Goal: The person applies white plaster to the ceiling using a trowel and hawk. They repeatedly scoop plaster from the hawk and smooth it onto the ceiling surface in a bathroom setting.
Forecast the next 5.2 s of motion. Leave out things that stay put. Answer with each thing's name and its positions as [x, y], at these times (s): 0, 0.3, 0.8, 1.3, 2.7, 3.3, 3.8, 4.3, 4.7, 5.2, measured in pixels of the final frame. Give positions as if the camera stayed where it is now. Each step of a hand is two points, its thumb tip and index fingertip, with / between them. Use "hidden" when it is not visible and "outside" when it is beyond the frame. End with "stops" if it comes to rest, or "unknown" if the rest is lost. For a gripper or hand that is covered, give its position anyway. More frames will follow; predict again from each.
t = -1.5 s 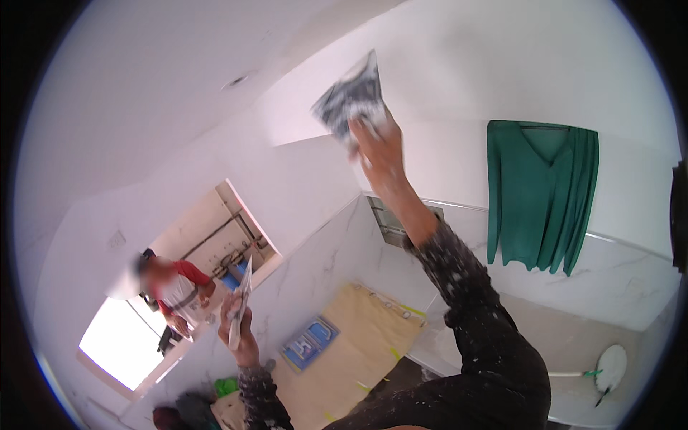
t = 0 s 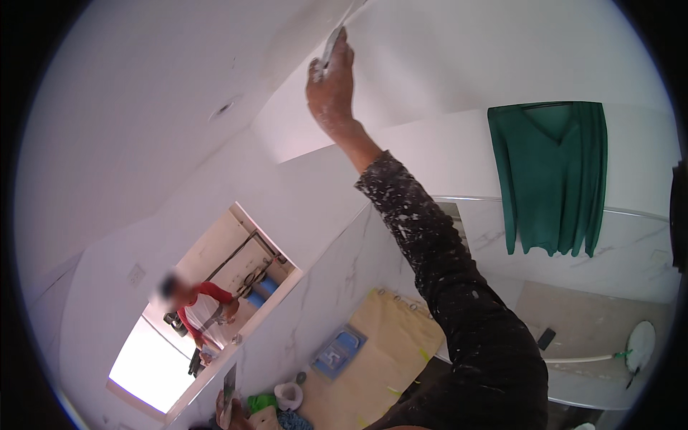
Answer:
small metal putty scraper: [337, 35] [323, 72] [310, 78] [295, 65] [361, 183] [323, 140] [310, 52] [305, 57] [262, 94] [327, 82]
wide plastering blade with wooden grip: [229, 392] [233, 382] [258, 377] [250, 328] [300, 221] [276, 264] [254, 308] [255, 341] [251, 339] [256, 334]
left hand: [234, 403]/[231, 395] [239, 396]/[240, 388] [259, 385]/[265, 381] [255, 338]/[256, 335] [305, 235]/[291, 225] [282, 266]/[275, 258] [260, 310]/[252, 301] [262, 335]/[255, 326] [257, 332]/[251, 325] [261, 342]/[261, 338]
right hand: [314, 65]/[341, 35] [327, 76]/[326, 83] [324, 69]/[319, 73] [310, 56]/[305, 59] [375, 189]/[367, 185] [332, 151]/[330, 147] [292, 69]/[321, 46] [286, 75]/[311, 54] [254, 106]/[272, 81] [322, 88]/[327, 77]

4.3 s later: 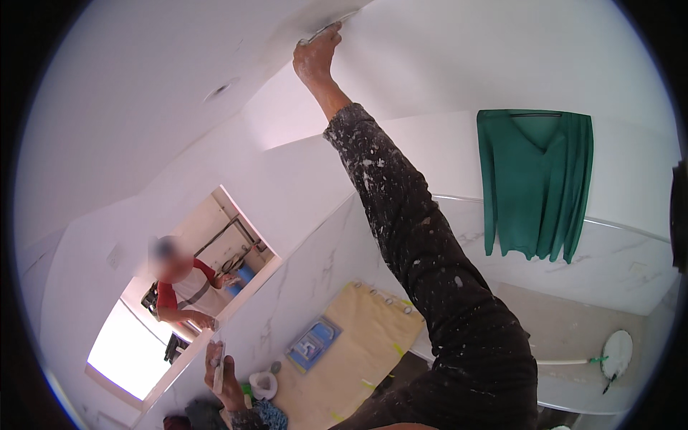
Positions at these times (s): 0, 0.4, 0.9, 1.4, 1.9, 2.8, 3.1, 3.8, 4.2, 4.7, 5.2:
small metal putty scraper: [327, 28] [268, 64] [349, 57] [386, 22] [342, 49] [311, 249] [339, 221] [317, 194] [357, 44] [356, 25] [343, 27]
wide plastering blade with wooden grip: [219, 363] [215, 359] [222, 354] [241, 342] [240, 341] [300, 269] [300, 261] [261, 263] [256, 278] [252, 291] [254, 301]
left hand: [228, 357]/[221, 346] [223, 353]/[217, 343] [227, 364]/[228, 359] [246, 350]/[246, 346] [244, 354]/[246, 348] [289, 270]/[296, 255] [275, 268]/[279, 253] [263, 274]/[262, 265] [259, 287]/[255, 274] [258, 297]/[254, 286] [258, 306]/[255, 294]
right hand: [301, 45]/[335, 26] [256, 77]/[283, 49] [342, 63]/[351, 51] [364, 40]/[389, 20] [329, 68]/[347, 49] [345, 255]/[321, 254] [365, 224]/[346, 216] [352, 192]/[336, 190] [337, 53]/[358, 39] [332, 34]/[358, 21] [322, 34]/[350, 22]

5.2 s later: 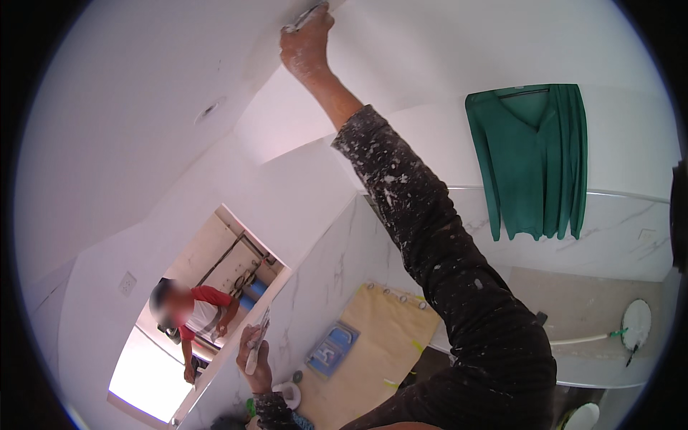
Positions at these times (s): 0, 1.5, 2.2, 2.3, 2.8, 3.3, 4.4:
small metal putty scraper: [306, 16] [536, 355] [525, 336] [521, 338] [545, 361] [532, 348] [471, 314]
wide plastering blade with wooden grip: [258, 341] [368, 387] hidden hidden hidden hidden [356, 411]
left hand: [263, 345]/[258, 333] [357, 374]/[362, 370] [386, 374]/[392, 371] [389, 371]/[396, 368] [398, 359]/[404, 358] [398, 360]/[403, 359] [347, 414]/[349, 413]
right hand: [282, 29]/[315, 9] [527, 371]/[536, 359] [519, 354]/[529, 338] [515, 356]/[523, 340] [534, 374]/[545, 364] [525, 363]/[535, 348] [475, 329]/[477, 322]

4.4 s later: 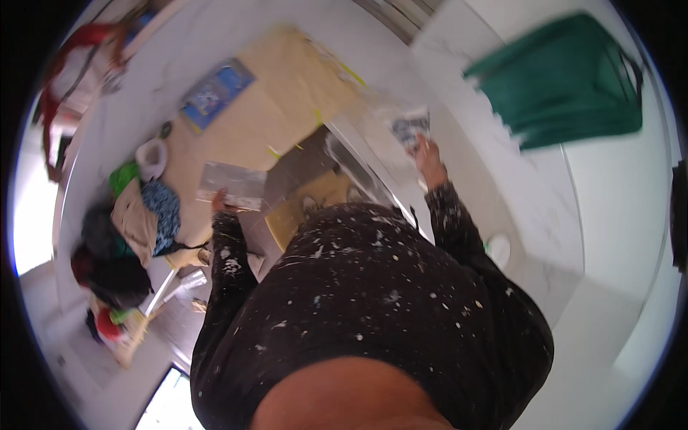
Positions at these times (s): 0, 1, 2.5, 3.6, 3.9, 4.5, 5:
small metal putty scraper: [411, 126] [375, 133] [405, 137] [395, 142] [403, 153] [397, 144] [398, 144]
wide plastering blade with wooden grip: [232, 186] [320, 193] [384, 133] [350, 153] [354, 153] [375, 146] [357, 146]
left hand: [222, 190]/[223, 188] [315, 190]/[313, 189] [377, 122]/[378, 125] [342, 145]/[343, 148] [347, 145]/[349, 148] [366, 136]/[370, 139] [348, 137]/[352, 140]
right hand: [407, 144]/[410, 137] [372, 137]/[373, 136] [410, 148]/[409, 136] [394, 152]/[388, 144] [405, 160]/[399, 155] [403, 159]/[396, 143] [398, 151]/[393, 144]

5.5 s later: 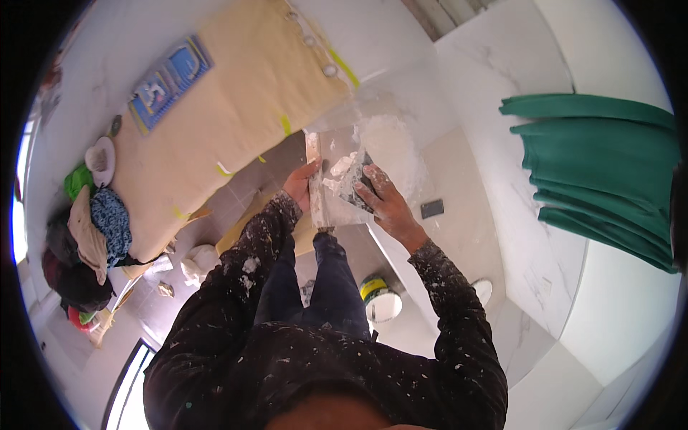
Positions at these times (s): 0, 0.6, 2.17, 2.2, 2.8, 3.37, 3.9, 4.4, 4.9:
small metal putty scraper: [358, 183] [456, 227] hidden hidden hidden hidden [70, 126] [295, 116] [388, 176]
wide plastering blade with wooden grip: [337, 177] [128, 104] [42, 140] [42, 140] [55, 154] [51, 181] [75, 203] [161, 213] [227, 248]
left hand: [316, 159]/[330, 160] [101, 129]/[111, 109] [44, 148]/[43, 143] [45, 149]/[44, 144] [56, 169]/[55, 161] [53, 195]/[50, 195] [74, 223]/[71, 209] [135, 214]/[149, 197] [203, 235]/[217, 229]
right hand: [376, 202]/[357, 184] [444, 236]/[459, 210] unknown

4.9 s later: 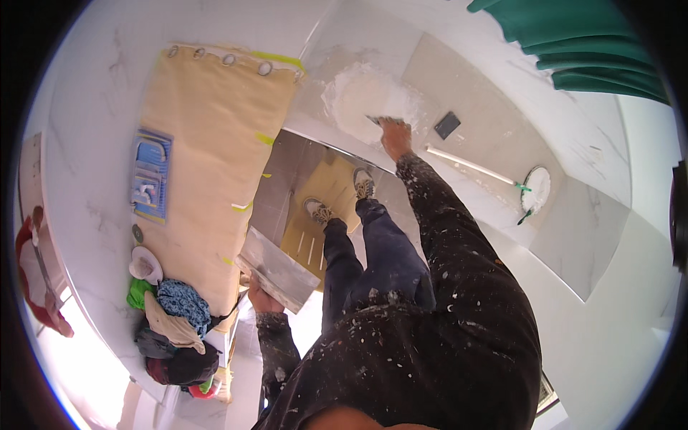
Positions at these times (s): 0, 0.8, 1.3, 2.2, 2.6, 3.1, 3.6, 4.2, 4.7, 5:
small metal putty scraper: [382, 120] [386, 129] [376, 117] [394, 159] [450, 161] [488, 234] [581, 423] outside hidden hidden
wide plastering blade with wooden grip: [277, 270] [284, 227] [289, 241] [344, 157] [341, 171] [335, 225] [349, 392] [368, 414] [146, 333] [171, 342]
left hand: [252, 273]/[261, 260] [257, 230]/[269, 216] [266, 244]/[274, 232] [317, 149]/[331, 143] [300, 162]/[326, 146] [284, 240]/[329, 180] outside/[312, 408] outside [98, 365]/[83, 296] [142, 392]/[103, 297]
right hand: [388, 131]/[383, 120] [389, 135]/[383, 129] [376, 122]/[375, 120] [414, 180]/[401, 164] [455, 189]/[441, 163] [485, 249]/[491, 225] [598, 386]/[576, 426] [588, 405]/outside unknown

